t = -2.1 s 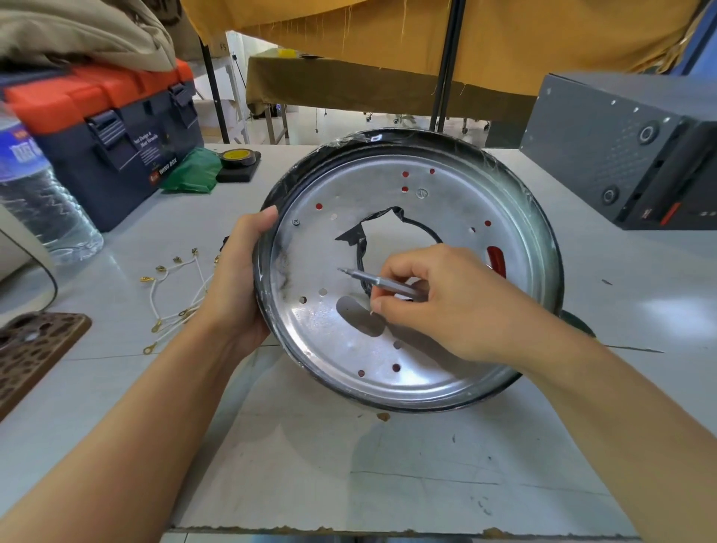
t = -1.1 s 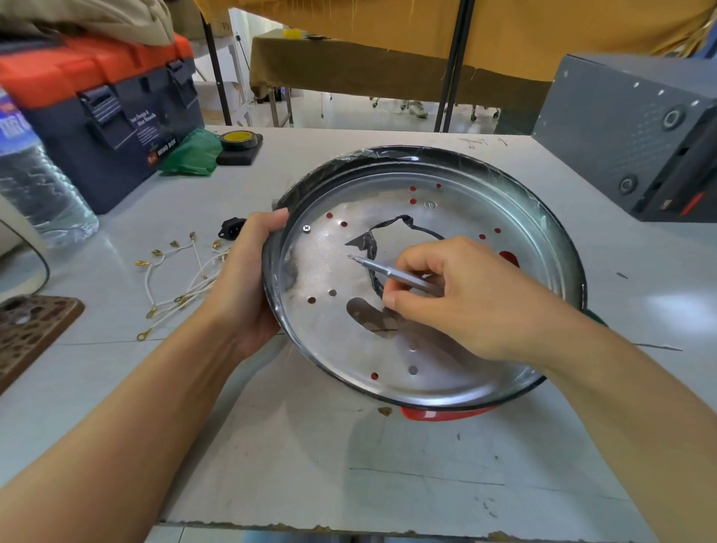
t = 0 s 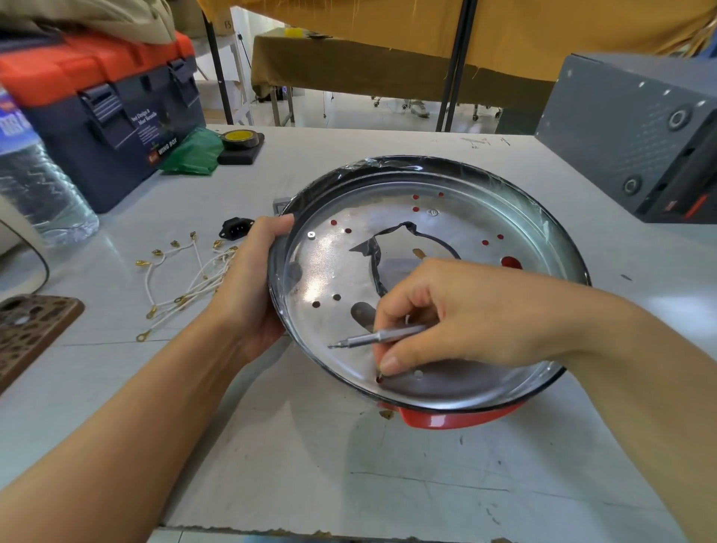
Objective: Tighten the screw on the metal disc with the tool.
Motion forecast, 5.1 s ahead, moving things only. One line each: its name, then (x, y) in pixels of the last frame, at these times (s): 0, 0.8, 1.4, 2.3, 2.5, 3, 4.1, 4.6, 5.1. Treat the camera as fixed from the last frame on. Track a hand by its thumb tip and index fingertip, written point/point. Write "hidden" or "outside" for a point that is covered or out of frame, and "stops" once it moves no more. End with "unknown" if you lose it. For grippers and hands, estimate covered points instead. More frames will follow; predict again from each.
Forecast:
round metal disc pan with red base: (428, 283) (426, 285) (429, 296) (427, 303) (427, 303) (430, 303) stops
slim silver screwdriver: (381, 336) (370, 337) (376, 341) (377, 346) (380, 343) (396, 312) (412, 305) (409, 305) (404, 311)
left hand: (301, 216)/(331, 244) (302, 218)/(327, 247) (315, 233)/(336, 277) (356, 265)/(364, 255) (388, 302)/(388, 298) (378, 300)/(390, 298) (357, 277)/(381, 294) stops
right hand: (367, 369)/(377, 375) (362, 379)/(378, 372) (370, 386)/(383, 385) (374, 386)/(389, 385) (375, 381)/(391, 380) (405, 321)/(388, 312) (388, 306)/(390, 330) (379, 313)/(383, 333) (386, 334)/(394, 310)

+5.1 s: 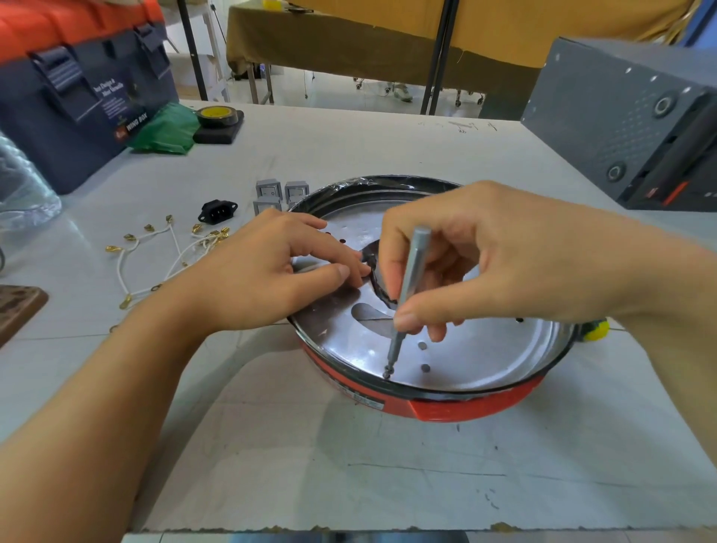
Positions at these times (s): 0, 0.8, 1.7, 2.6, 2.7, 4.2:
slim silver screwdriver: (407, 298) (407, 300) (407, 300) (397, 309) (399, 320) (399, 312)
left hand: (351, 265)/(376, 276) (350, 266)/(372, 285) (348, 265)/(372, 286) (347, 267)/(375, 309) (353, 270)/(383, 293) (346, 267)/(380, 302)
right hand: (387, 322)/(395, 296) (379, 344)/(385, 332) (382, 335)/(346, 302) (367, 348)/(355, 325) (382, 340)/(361, 316) (383, 363)/(364, 338)

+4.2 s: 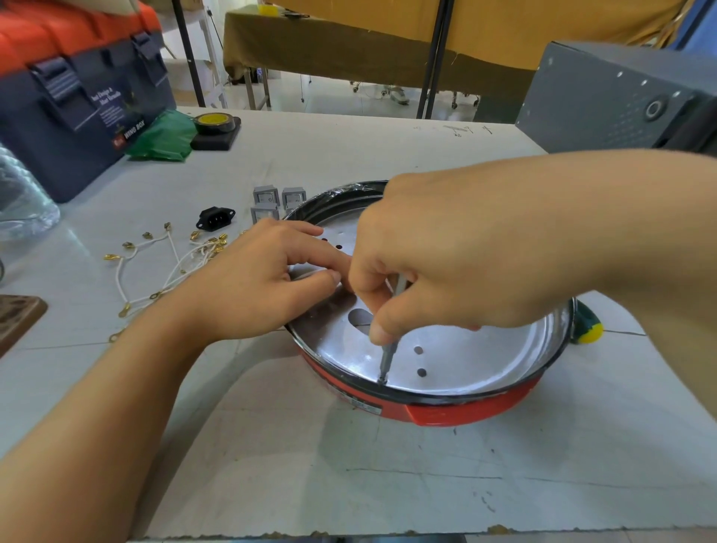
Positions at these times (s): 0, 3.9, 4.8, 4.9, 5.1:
slim silver screwdriver: (394, 319) (393, 313) (444, 217) (450, 194) (452, 204)
left hand: (342, 275)/(375, 310) (339, 273)/(363, 296) (343, 270)/(371, 278) (345, 269)/(372, 273) (329, 235)/(356, 226)
right hand: (378, 370)/(360, 345) (362, 337)/(368, 332) (423, 228)/(421, 224) (431, 175)/(429, 190) (418, 176)/(411, 218)

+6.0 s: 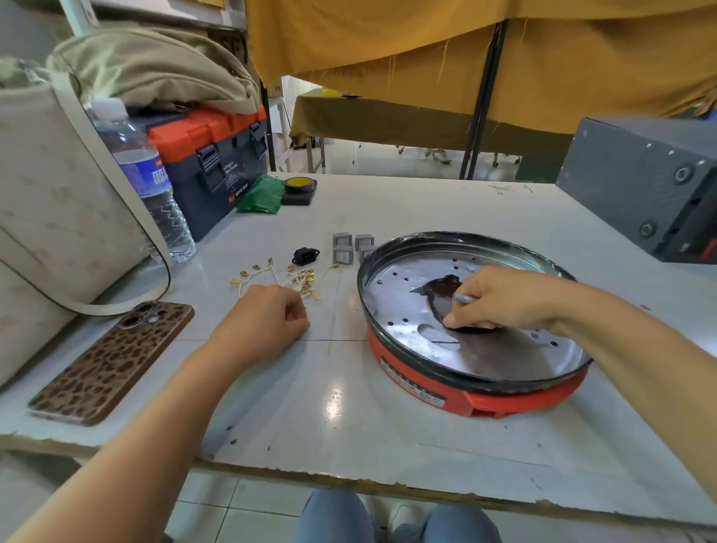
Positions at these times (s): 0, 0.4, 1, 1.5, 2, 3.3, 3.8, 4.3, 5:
round metal disc pan with red base: (470, 313) (470, 319) (474, 320) (481, 324) (467, 322) (466, 324) (462, 325) stops
slim silver screwdriver: (465, 299) (455, 294) (461, 303) (450, 295) (454, 266) (507, 297) (512, 337) (499, 346) (499, 347)
left hand: (306, 318)/(303, 324) (311, 297)/(309, 304) (373, 269)/(383, 273) (417, 292)/(420, 290) (432, 298)/(434, 287) (496, 367)/(477, 345) (497, 375)/(478, 346) (498, 377)/(476, 346) (488, 369)/(476, 346)
right hand: (442, 320)/(486, 325) (432, 320)/(464, 322) (453, 334)/(471, 331) (441, 322)/(461, 326) (429, 289)/(440, 299) (477, 327)/(480, 330) (495, 384)/(504, 381) (486, 394)/(498, 392) (483, 392)/(494, 392)

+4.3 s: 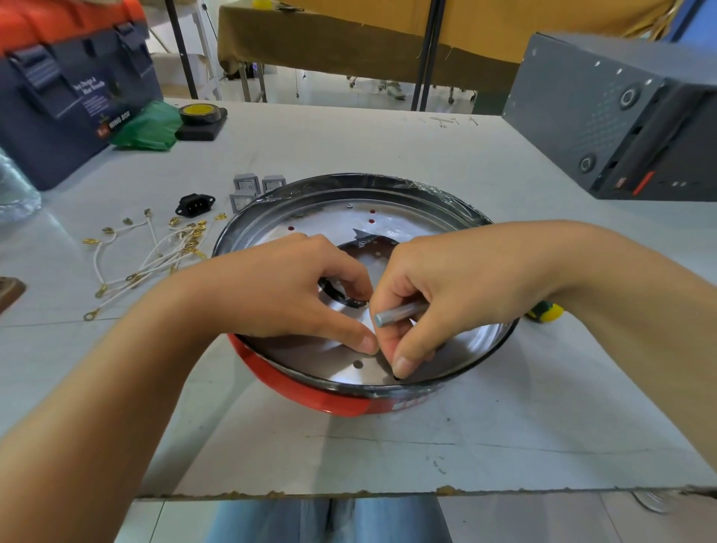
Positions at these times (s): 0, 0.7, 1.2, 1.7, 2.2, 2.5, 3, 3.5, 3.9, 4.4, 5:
slim silver screwdriver: (401, 313) (401, 314) (435, 247) (424, 267) (425, 295) (423, 297) (426, 303) (416, 306) (410, 307) (414, 309) (417, 316)
right hand: (381, 376)/(397, 371) (379, 374)/(392, 372) (381, 196)/(389, 274) (380, 265)/(407, 275) (384, 299)/(418, 302) (382, 309)/(413, 310) (400, 339)/(408, 323) (380, 318)/(414, 326) (369, 328)/(400, 321) (385, 319)/(405, 322) (398, 342)/(394, 345)

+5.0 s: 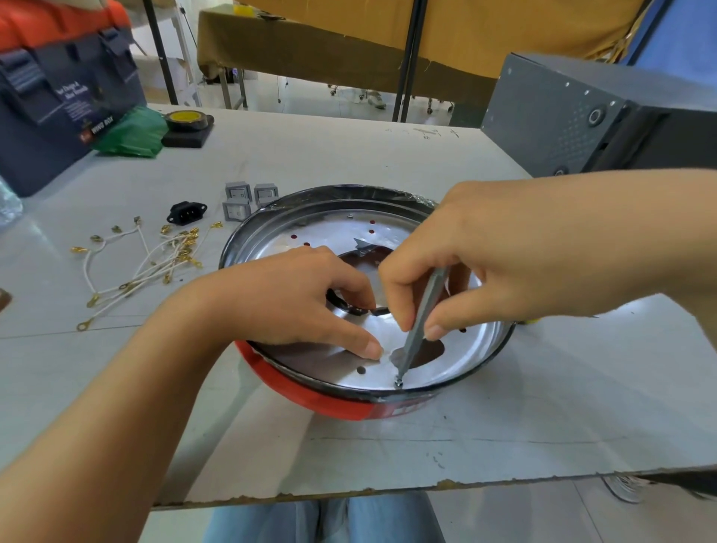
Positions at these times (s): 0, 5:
slim silver screwdriver: (421, 319) (414, 339)
right hand: (405, 343)/(400, 347) (423, 341)/(371, 356)

